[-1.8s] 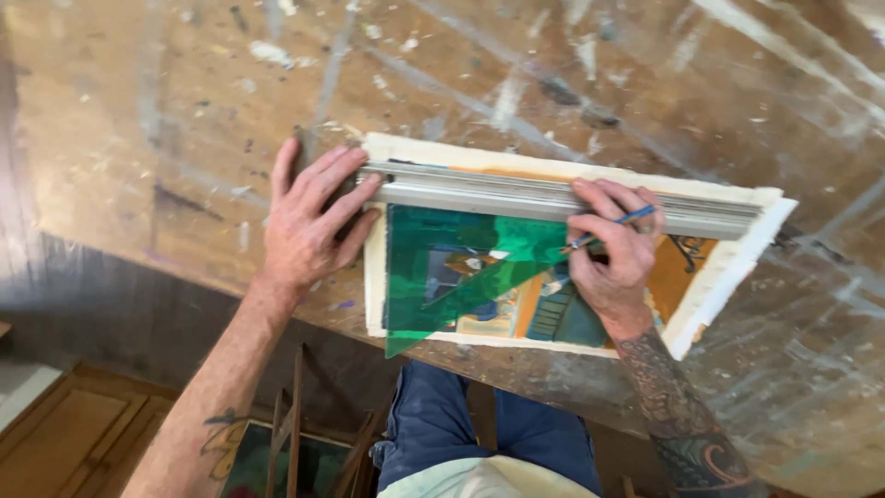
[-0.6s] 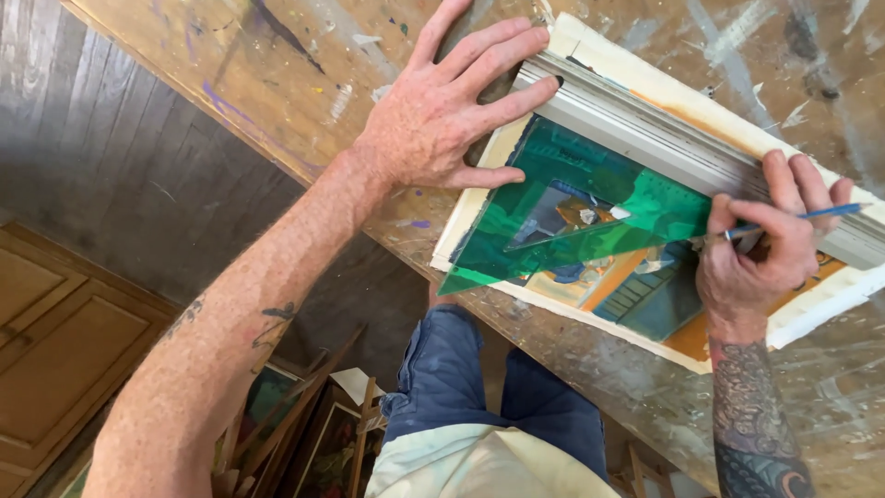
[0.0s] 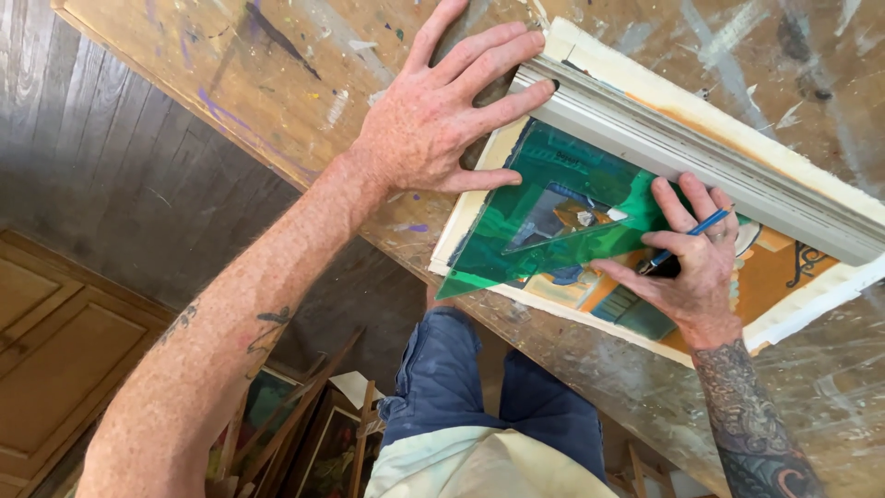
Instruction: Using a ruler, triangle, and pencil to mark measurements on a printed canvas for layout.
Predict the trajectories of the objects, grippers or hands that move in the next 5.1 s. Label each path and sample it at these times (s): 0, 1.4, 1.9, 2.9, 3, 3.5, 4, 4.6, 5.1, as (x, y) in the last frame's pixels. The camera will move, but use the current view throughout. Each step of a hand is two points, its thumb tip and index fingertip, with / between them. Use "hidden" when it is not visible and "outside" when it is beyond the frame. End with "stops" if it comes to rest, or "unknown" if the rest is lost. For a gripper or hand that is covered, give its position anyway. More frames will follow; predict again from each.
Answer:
silver metal ruler: (698, 158) (701, 157) (705, 159) (708, 164) (710, 161) (716, 162) (712, 164) (709, 164) (702, 172)
right hand: (595, 261)/(645, 243) (587, 264)/(646, 238) (588, 265)/(646, 239) (591, 264)/(658, 230) (589, 264)/(656, 229) (591, 263)/(659, 230) (590, 265)/(660, 233) (586, 266)/(653, 237) (600, 270)/(667, 240)

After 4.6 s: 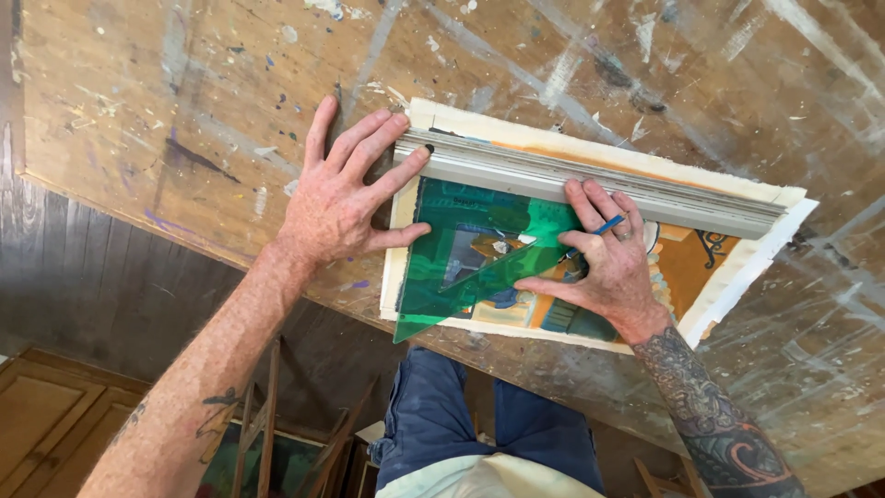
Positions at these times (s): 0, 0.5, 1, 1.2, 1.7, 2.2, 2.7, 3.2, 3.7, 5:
silver metal ruler: (584, 180) (583, 186) (584, 190) (584, 191) (593, 188) (583, 189) (584, 190) (583, 190) (590, 187) (545, 186)
left hand: (435, 230)/(429, 153) (435, 231)/(429, 155) (432, 234)/(430, 158) (431, 234)/(429, 160) (432, 231)/(426, 156) (432, 231)/(427, 156) (431, 232)/(425, 158) (430, 233)/(427, 159) (433, 234)/(412, 149) (404, 230)/(407, 165)

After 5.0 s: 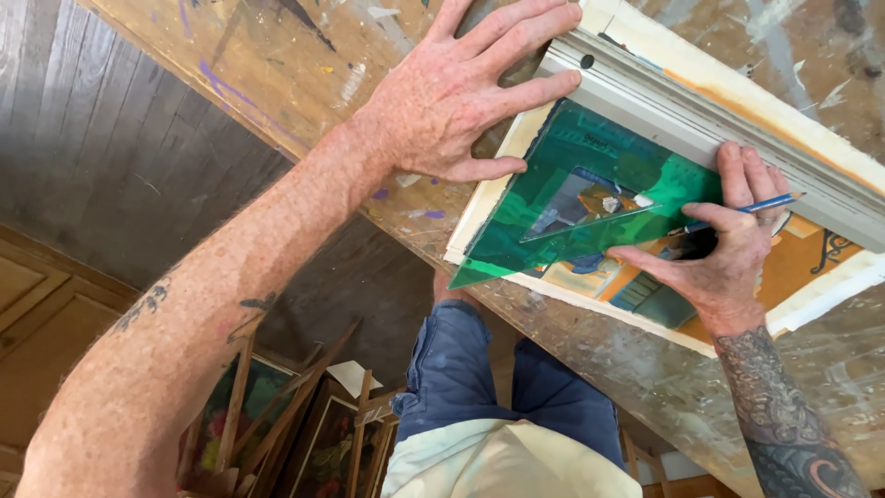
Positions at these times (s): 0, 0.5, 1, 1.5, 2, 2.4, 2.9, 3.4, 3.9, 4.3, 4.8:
left hand: (521, 161)/(567, 77) (518, 161)/(567, 76) (520, 165)/(571, 74) (521, 167)/(572, 75) (525, 166)/(572, 73) (528, 161)/(573, 76) (523, 163)/(578, 88) (522, 168)/(571, 74) (531, 173)/(579, 66) (530, 171)/(574, 71) (518, 171)/(573, 99)
right hand: (611, 250)/(680, 211) (609, 250)/(680, 211) (612, 249)/(679, 212) (611, 248)/(681, 212) (613, 250)/(683, 209) (613, 247)/(685, 210) (611, 248)/(685, 190) (611, 246)/(684, 185) stops

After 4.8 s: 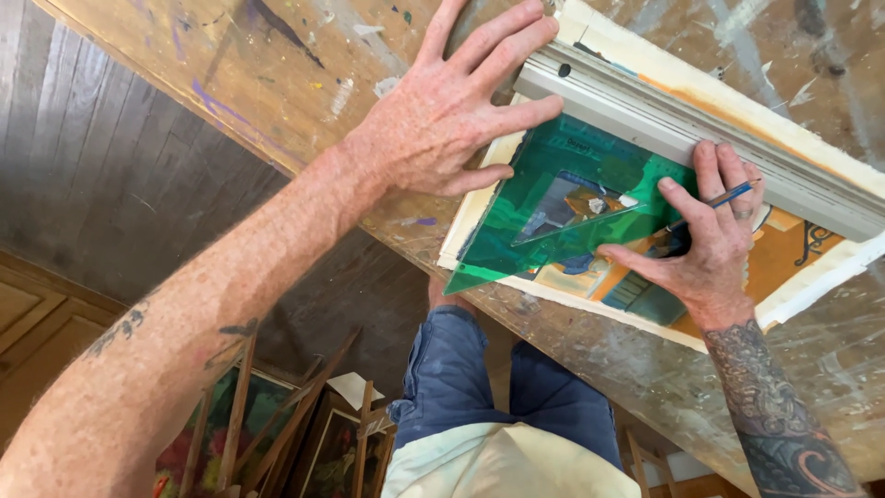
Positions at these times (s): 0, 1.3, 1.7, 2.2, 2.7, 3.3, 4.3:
silver metal ruler: (700, 142) (678, 136) (682, 137) (682, 135) (682, 133) (681, 136) (696, 141)
left hand: (506, 174)/(555, 103) (603, 224)/(552, 157) (606, 222)/(567, 157) (604, 227)/(564, 155) (603, 228)/(564, 156) (605, 225)/(568, 157) (631, 217)/(575, 151)
right hand: (602, 245)/(664, 181) (616, 228)/(653, 192) (619, 224)/(654, 193) (622, 220)/(654, 191) (623, 222)/(655, 190) (620, 225)/(654, 193) (616, 232)/(667, 185)

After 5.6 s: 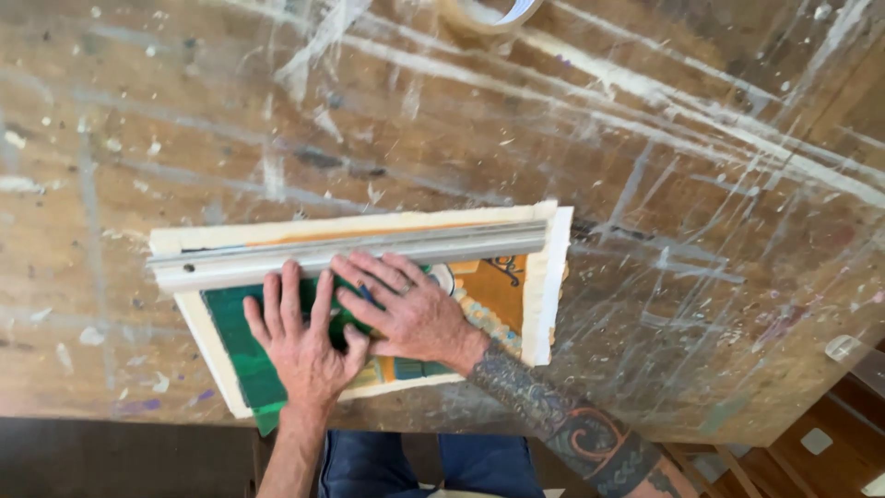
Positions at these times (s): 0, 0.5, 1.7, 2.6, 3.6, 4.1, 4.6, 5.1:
blue pencil: (366, 295) (368, 294) (418, 271) (420, 271) (412, 275) (370, 297) (360, 303) (357, 304)
silver metal ruler: (353, 256) (356, 255) (350, 257) (351, 257) (340, 262) (301, 272) (286, 267) (283, 266)
green transparent triangle: (283, 332) (279, 327) (272, 335) (276, 334) (262, 345) (275, 340) (277, 331) (277, 328)
left hand: (352, 326)/(331, 273) (360, 315)/(321, 268) (352, 308)/(319, 267) (353, 308)/(320, 267) (342, 317)/(304, 278) (308, 331)/(274, 289) (292, 315)/(269, 285) (279, 312)/(275, 285)
right hand: (339, 330)/(331, 292) (345, 327)/(342, 292) (378, 282)/(370, 256) (378, 283)/(372, 258) (372, 286)/(363, 260) (349, 300)/(341, 287) (359, 304)/(331, 290) (356, 302)/(330, 289)

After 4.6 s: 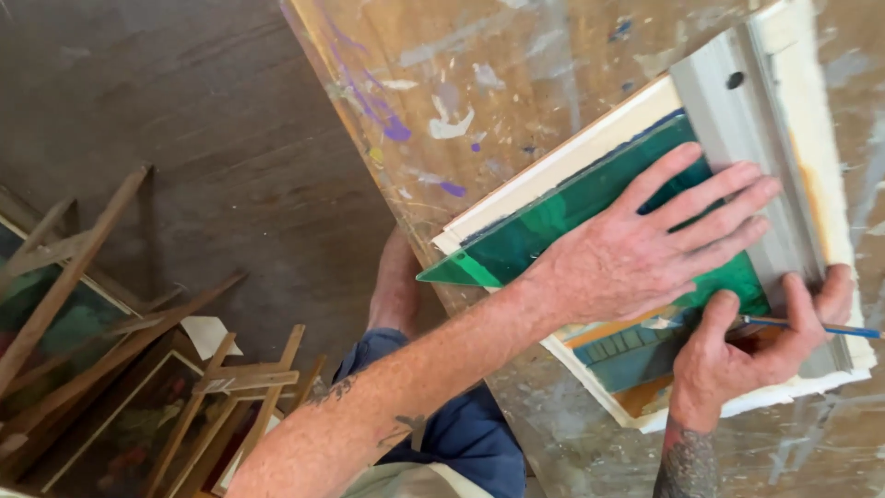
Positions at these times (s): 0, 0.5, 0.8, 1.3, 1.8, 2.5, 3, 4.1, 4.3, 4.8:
blue pencil: (809, 326) (798, 321) (810, 323) (828, 330) (838, 334) outside outside (879, 317) (866, 331) (855, 328)
silver metal ruler: (769, 208) (768, 204) (770, 206) (779, 218) (808, 244) (866, 256) (868, 255) (823, 258) (826, 262) (818, 263)
green transparent triangle: (629, 232) (628, 228) (621, 233) (628, 238) (661, 251) (649, 244) (650, 243) (689, 260) (710, 268) (716, 266)
left hand: (712, 254)/(767, 214) (725, 244)/(754, 215) (715, 254)/(762, 215) (698, 284)/(785, 224) (739, 296)/(821, 243) (744, 297)/(774, 241) (747, 299)/(770, 245) (737, 299)/(806, 248) (735, 300)/(797, 245) (724, 298)/(783, 243)
right hand: (738, 302)/(784, 279) (739, 297)/(777, 275) (738, 293)/(782, 276) (745, 292)/(800, 281) (765, 295)/(816, 279) (839, 149)/(874, 172) (851, 143)/(870, 170) (815, 299)/(848, 317) (840, 313)/(840, 328) (840, 315)/(838, 319)

